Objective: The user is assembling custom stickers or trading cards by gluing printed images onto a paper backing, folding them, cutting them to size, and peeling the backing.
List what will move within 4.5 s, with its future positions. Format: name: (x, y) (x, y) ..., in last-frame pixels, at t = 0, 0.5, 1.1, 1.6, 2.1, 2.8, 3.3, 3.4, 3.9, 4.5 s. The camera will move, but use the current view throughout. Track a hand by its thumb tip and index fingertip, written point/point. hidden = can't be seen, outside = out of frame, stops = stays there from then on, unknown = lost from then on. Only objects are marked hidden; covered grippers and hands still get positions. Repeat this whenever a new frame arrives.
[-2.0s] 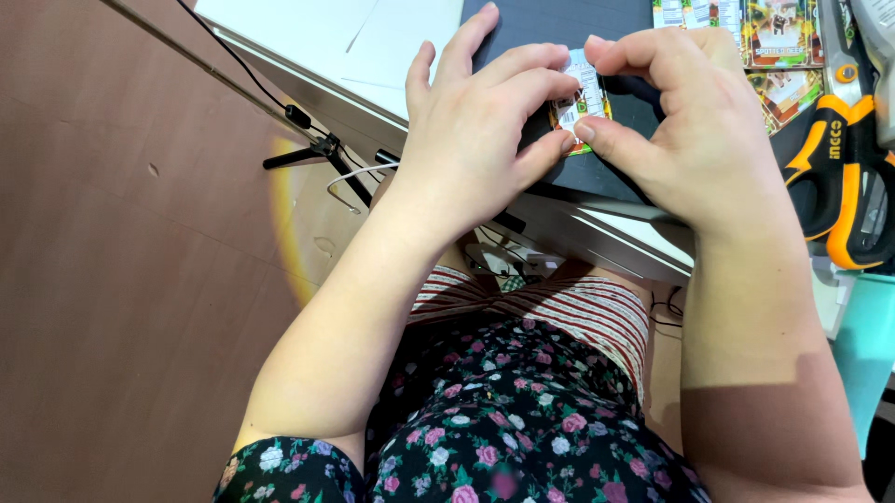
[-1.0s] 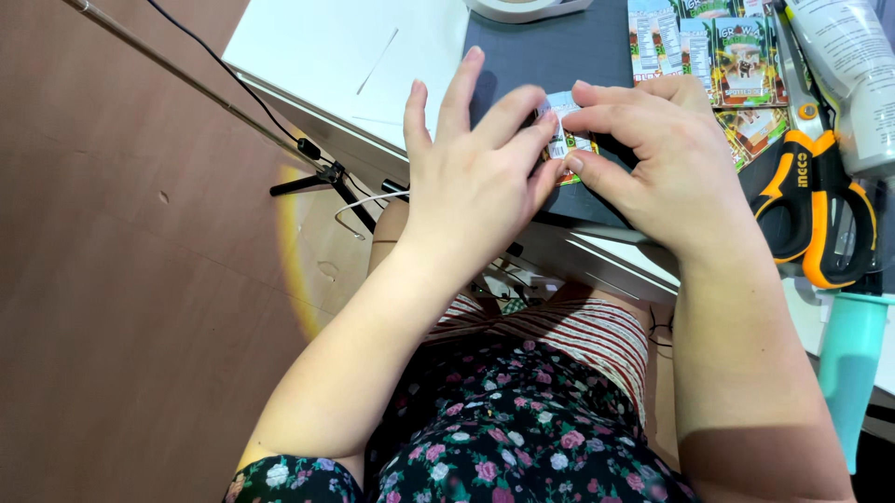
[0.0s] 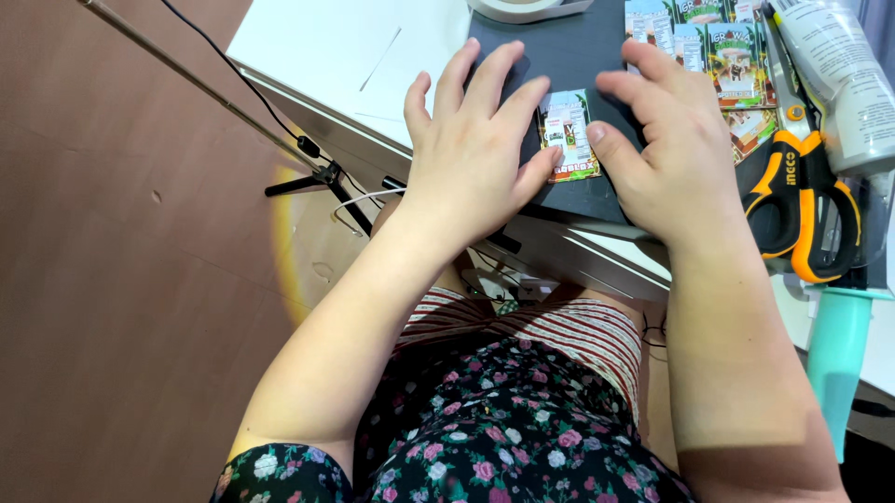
small folded printed paper packet: (568, 136) (627, 95) (635, 133) (638, 132) (636, 136) (653, 78) (680, 94) (681, 97) (681, 106) (681, 107)
left hand: (554, 154)/(541, 92) (600, 124)/(600, 44) (636, 98)/(628, 108) (632, 107)/(630, 109) (628, 115)/(634, 107) (620, 112)/(609, 77) (628, 113)/(642, 92) (626, 109)/(638, 101) (629, 117)/(639, 107) (628, 120)/(639, 110)
right hand: (595, 131)/(603, 78) (632, 116)/(650, 51) (634, 116)/(686, 55) (629, 112)/(694, 61) (629, 117)/(685, 58) (644, 106)/(725, 45) (651, 104)/(733, 39) (650, 108)/(735, 39) (649, 103)/(724, 43) (651, 104)/(724, 44)

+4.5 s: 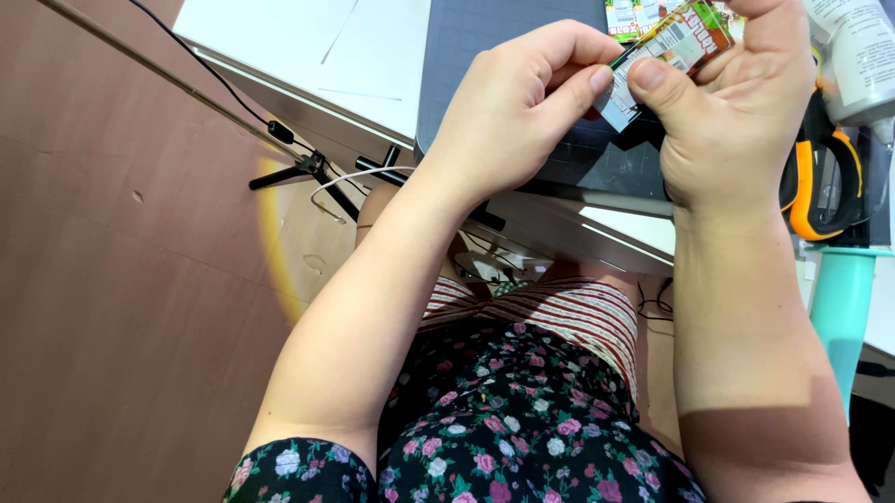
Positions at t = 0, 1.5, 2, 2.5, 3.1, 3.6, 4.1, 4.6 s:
small folded printed paper packet: (663, 60) (618, 47) (615, 38) (666, 20) (595, 65) (610, 74) (648, 31) (629, 46)
left hand: (605, 79)/(618, 68) (565, 30)/(547, 26) (604, 75)/(560, 40) outside/(518, 6) (614, 88)/outside (548, 14)/(543, 17) (586, 41)/outside (602, 54)/(575, 93)
right hand: (629, 60)/outside (608, 80)/outside (607, 77)/outside (651, 46)/outside (617, 62)/(622, 75) (633, 62)/(655, 85) (646, 46)/outside (628, 58)/outside

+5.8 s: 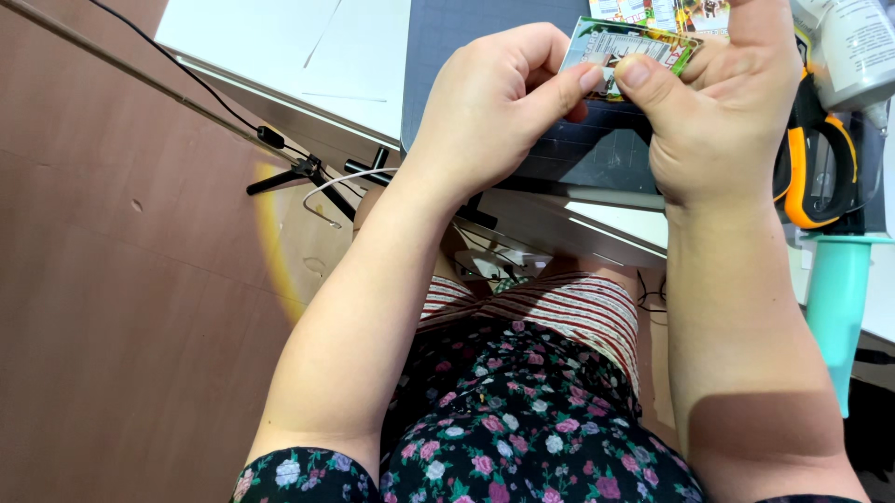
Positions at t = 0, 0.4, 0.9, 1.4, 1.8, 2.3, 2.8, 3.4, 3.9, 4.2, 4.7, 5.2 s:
small folded printed paper packet: (626, 59) (624, 47) (616, 41) (616, 42) (618, 43) (604, 48) (611, 53) (594, 54) (579, 76) (575, 75) (583, 67) (577, 65)
left hand: (597, 70)/(568, 102) (593, 56)/(561, 94) (588, 50)/(557, 91) (586, 51)/(555, 89) (586, 52)/(557, 86) (573, 50)/(545, 46) (581, 53)/(549, 51) (566, 58)/(548, 37) (560, 69)/(566, 61) (561, 60)/(558, 52) (565, 64)/(575, 38) (561, 66)/(565, 42)
right hand: (613, 54)/outside (622, 53)/outside (635, 43)/outside (638, 42)/outside (638, 42)/outside (622, 54)/outside (612, 53)/outside (598, 68)/(636, 4) (590, 68)/(572, 34) (581, 67)/(572, 31) (603, 93)/(634, 29) (603, 84)/(612, 26)

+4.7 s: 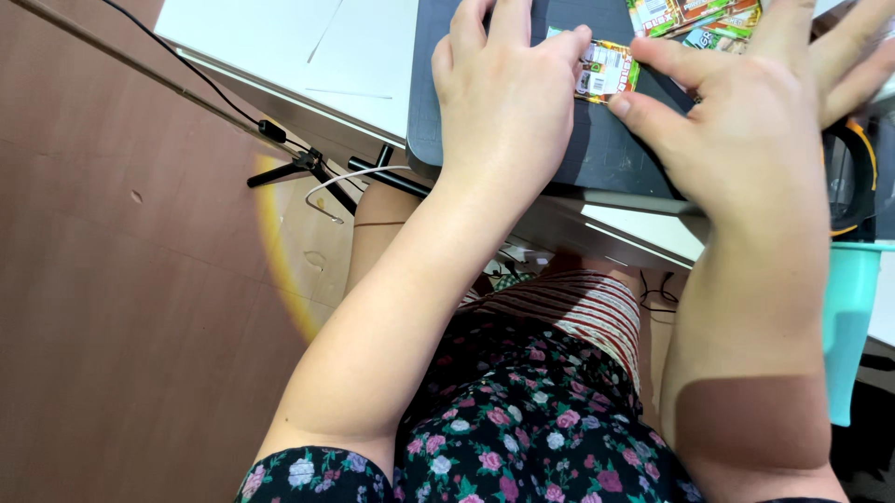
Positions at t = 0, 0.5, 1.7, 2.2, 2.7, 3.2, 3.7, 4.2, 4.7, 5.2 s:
small folded printed paper packet: (593, 68) (587, 67) (576, 73) (574, 77) (594, 80) (577, 135) (614, 154) (669, 262) (676, 325) (675, 336)
orange and black scissors: (834, 129) (834, 129) (834, 129) (834, 129) (834, 129) (795, 102) (771, 133) (785, 307) (790, 312) (752, 347)
left hand: (575, 65)/(585, 39) (570, 67)/(575, 43) (542, 76)/(569, 39) (530, 87)/(565, 43) (580, 114)/(620, 62) (549, 200)/(600, 121) (591, 163)/(609, 125) (663, 314)/(660, 298) (668, 367)/(688, 321) (676, 336)/(699, 300)
right hand: (612, 95)/(645, 32) (613, 86)/(623, 28) (587, 86)/(596, 33) (600, 97)/(599, 45) (705, 95)/(699, 57) (772, 173)/(801, 127) (784, 189)/(820, 136) (723, 367)/(726, 273) (690, 346)/(765, 279) (678, 405)/(713, 315)

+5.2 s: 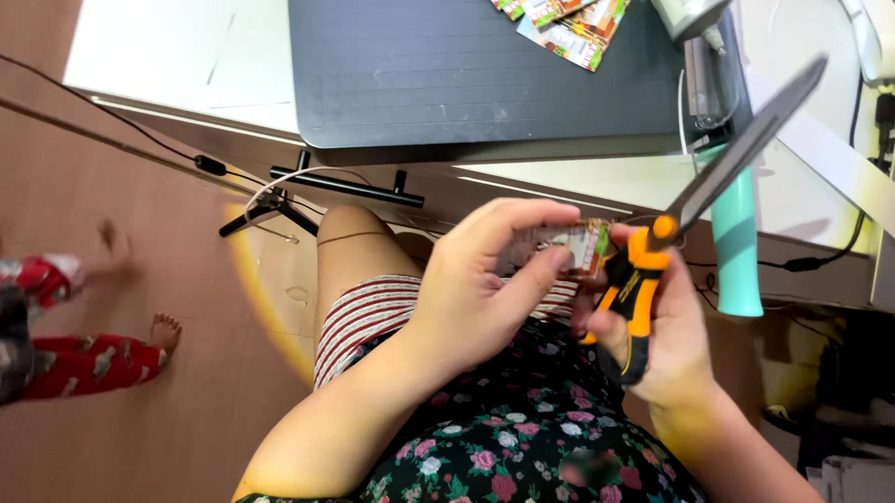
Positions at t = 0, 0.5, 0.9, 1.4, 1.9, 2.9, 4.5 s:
small folded printed paper packet: (559, 250) (607, 233) (627, 242) (631, 249) (628, 248) (587, 235) (544, 240)
orange and black scissors: (647, 256) (624, 311) (634, 309) (633, 311) (629, 309) (653, 304) (738, 141)
left hand: (560, 250)/(571, 213) (609, 236)/(621, 207) (623, 242)/(635, 211) (628, 250)/(642, 219) (627, 250)/(640, 220) (591, 243)/(589, 186) (548, 245)/(530, 158)
right hand: (596, 324)/(620, 239) (601, 394)/(583, 282) (604, 391)/(591, 285) (597, 386)/(603, 296) (589, 380)/(605, 296) (629, 396)/(615, 266) unknown

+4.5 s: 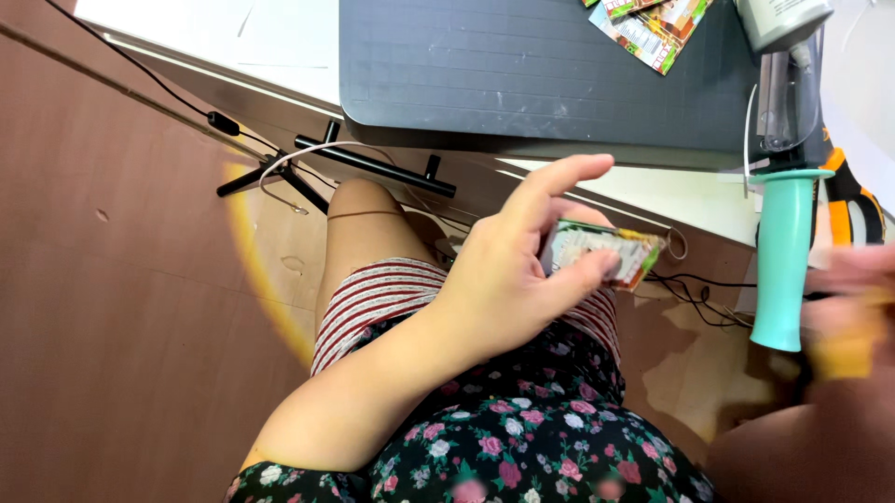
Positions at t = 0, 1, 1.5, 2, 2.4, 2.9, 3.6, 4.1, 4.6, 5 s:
small folded printed paper packet: (604, 256) (600, 240) (570, 242) (562, 226) (615, 306) (619, 321) (602, 320) (601, 315) (593, 296) (593, 294)
left hand: (608, 262)/(601, 166) (584, 248)/(584, 180) (545, 205)/(596, 184) (535, 197)/(577, 169) (619, 346)/(638, 259) (612, 360)/(648, 283) (622, 356)/(644, 288) (616, 345)/(649, 286) (598, 328)/(627, 254) (596, 320)/(624, 253)

